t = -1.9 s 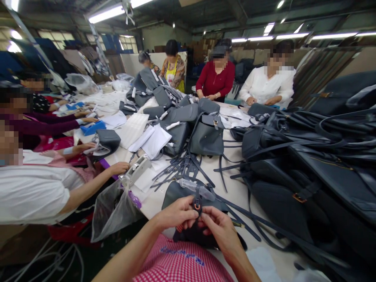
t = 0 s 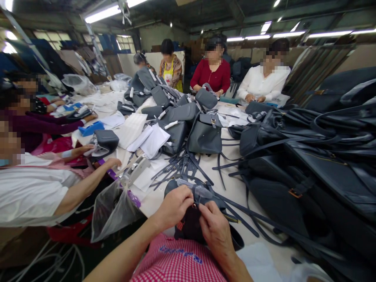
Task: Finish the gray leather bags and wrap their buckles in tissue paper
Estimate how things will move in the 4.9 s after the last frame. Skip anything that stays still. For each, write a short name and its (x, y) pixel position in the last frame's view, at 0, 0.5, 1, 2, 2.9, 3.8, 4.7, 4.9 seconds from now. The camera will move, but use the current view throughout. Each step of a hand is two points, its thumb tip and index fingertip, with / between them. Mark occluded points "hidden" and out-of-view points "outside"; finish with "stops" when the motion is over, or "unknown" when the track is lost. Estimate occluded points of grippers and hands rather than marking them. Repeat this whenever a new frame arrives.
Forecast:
gray leather bag: (193, 213) (200, 215) (199, 210) (203, 209) (203, 210) (203, 211) (200, 207) (197, 207)
white tissue paper sheet: (257, 262) (257, 262) (257, 262) (257, 262) (256, 263) (250, 256) (209, 245) (196, 230)
left hand: (192, 200)/(192, 207) (195, 200)/(191, 194) (197, 194)/(195, 192) (198, 199)/(193, 195) (197, 198)/(194, 194) (197, 198)/(194, 196) (196, 194)/(193, 192) (193, 193)/(189, 189)
right hand: (205, 216)/(195, 213) (190, 240)/(181, 245) (211, 246)/(205, 233) unknown

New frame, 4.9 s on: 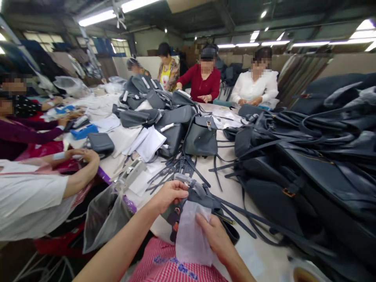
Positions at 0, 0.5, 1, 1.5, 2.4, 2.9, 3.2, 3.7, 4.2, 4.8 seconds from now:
gray leather bag: (194, 210) (192, 209) (193, 211) (191, 213) (190, 212) (188, 216) (192, 220) (192, 221) (192, 221) (189, 220)
white tissue paper sheet: (193, 233) (178, 222) (174, 215) (172, 223) (174, 232) (202, 218) (216, 210) (218, 212) (205, 216) (190, 229)
left hand: (190, 195)/(186, 191) (185, 199)/(183, 195) (174, 209)/(174, 210) (174, 225)/(173, 219) (172, 210)/(177, 215) (199, 199)/(192, 206) (204, 194)/(201, 200) (208, 209)/(206, 206) (194, 193)/(197, 194) (196, 212)/(193, 210)
right hand: (196, 214)/(193, 217) (184, 204)/(180, 201) (181, 212)/(181, 201) (187, 203)/(186, 206) (185, 202)/(193, 211) (212, 197)/(200, 200) (211, 245)/(210, 215) (216, 222)/(210, 221) (212, 235)/(205, 225) (204, 215)/(201, 214)

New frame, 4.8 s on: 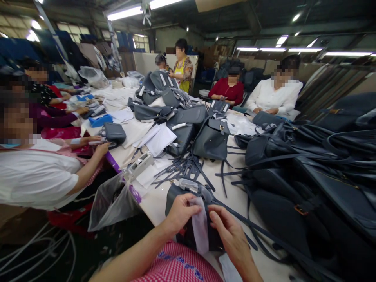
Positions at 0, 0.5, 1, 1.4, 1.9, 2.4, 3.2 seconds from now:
white tissue paper sheet: (200, 224) (196, 229) (197, 230) (199, 230) (205, 226) (194, 227) (191, 227)
left hand: (203, 211)/(199, 209) (195, 206)/(191, 201) (201, 204)/(195, 209) (202, 203)/(196, 206) (201, 203)/(195, 207) (200, 208)/(195, 214) (200, 208)/(193, 209)
right hand: (210, 216)/(206, 214) (199, 207)/(201, 206) (202, 212)/(201, 207) (201, 225)/(195, 213) (205, 225)/(200, 225) (205, 212)/(199, 213) (198, 205)/(200, 209)

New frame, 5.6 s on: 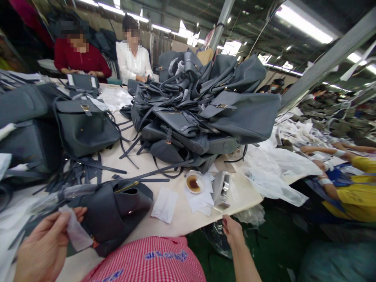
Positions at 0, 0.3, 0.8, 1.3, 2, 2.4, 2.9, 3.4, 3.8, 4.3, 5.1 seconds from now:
gray leather bag: (105, 213) (105, 214) (105, 216) (100, 220) (86, 237) (83, 237) (84, 242) (83, 245) (86, 244) (79, 252) (79, 253)
white tissue paper sheet: (76, 230) (77, 230) (78, 231) (73, 232) (74, 221) (71, 222) (72, 234) (67, 237) (68, 259) (62, 238) (63, 236)
left hand: (76, 213)/(68, 214) (77, 214)/(69, 215) (75, 214)/(70, 215) (75, 212)/(74, 213) (74, 221)/(81, 215) (71, 228)/(76, 217) (68, 231)/(75, 227) (63, 233)/(70, 228) (63, 234)/(69, 231) (59, 232)/(66, 231) (62, 233)/(67, 235)

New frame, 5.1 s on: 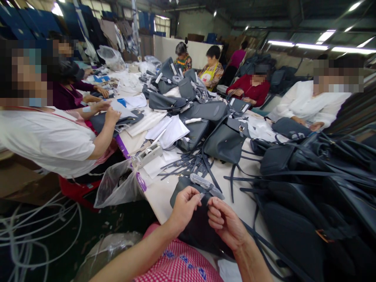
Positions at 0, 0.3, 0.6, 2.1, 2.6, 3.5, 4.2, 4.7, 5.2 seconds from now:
white tissue paper sheet: (200, 198) (200, 201) (198, 202) (186, 218) (188, 220) (189, 227) (187, 226) (201, 209) (203, 207)
left hand: (201, 196)/(199, 199) (202, 198)/(202, 199) (203, 205)/(202, 200) (197, 203)/(198, 202) (201, 202)/(198, 202) unknown
right hand: (213, 200)/(210, 204) (213, 200)/(207, 200) (214, 201)/(206, 195) (198, 197)/(196, 196) (212, 200)/(210, 196) (199, 193)/(194, 195) (202, 200)/(205, 202) (209, 208)/(214, 208) (212, 218)/(211, 199)

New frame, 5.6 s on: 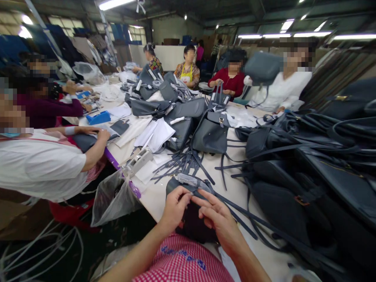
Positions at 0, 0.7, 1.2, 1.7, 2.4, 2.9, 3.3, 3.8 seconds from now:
gray leather bag: (196, 213) (202, 204) (204, 200) (200, 200) (192, 202) (192, 203) (189, 200) (192, 201)
white tissue paper sheet: hidden hidden (190, 196) (187, 193) (186, 190) (184, 200) (180, 198) (181, 199)

